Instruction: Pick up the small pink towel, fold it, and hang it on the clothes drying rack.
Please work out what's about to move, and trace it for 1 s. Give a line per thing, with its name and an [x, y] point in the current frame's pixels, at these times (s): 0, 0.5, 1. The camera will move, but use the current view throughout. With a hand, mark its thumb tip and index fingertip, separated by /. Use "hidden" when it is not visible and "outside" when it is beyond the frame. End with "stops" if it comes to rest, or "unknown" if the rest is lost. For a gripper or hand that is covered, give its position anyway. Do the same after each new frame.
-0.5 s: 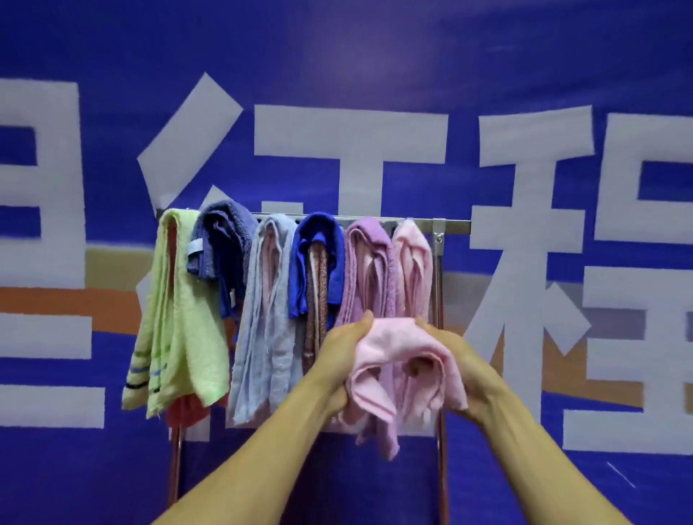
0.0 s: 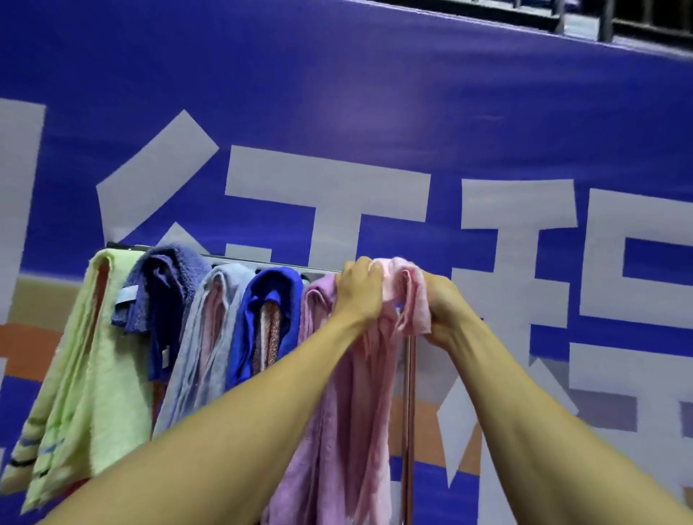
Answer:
small pink towel: [398, 290] [388, 314] [384, 327]
left hand: [370, 265]/[375, 279] [362, 303]/[370, 313] [369, 344]/[368, 347]
right hand: [403, 265]/[391, 279] [389, 310]/[384, 314] [389, 351]/[386, 354]

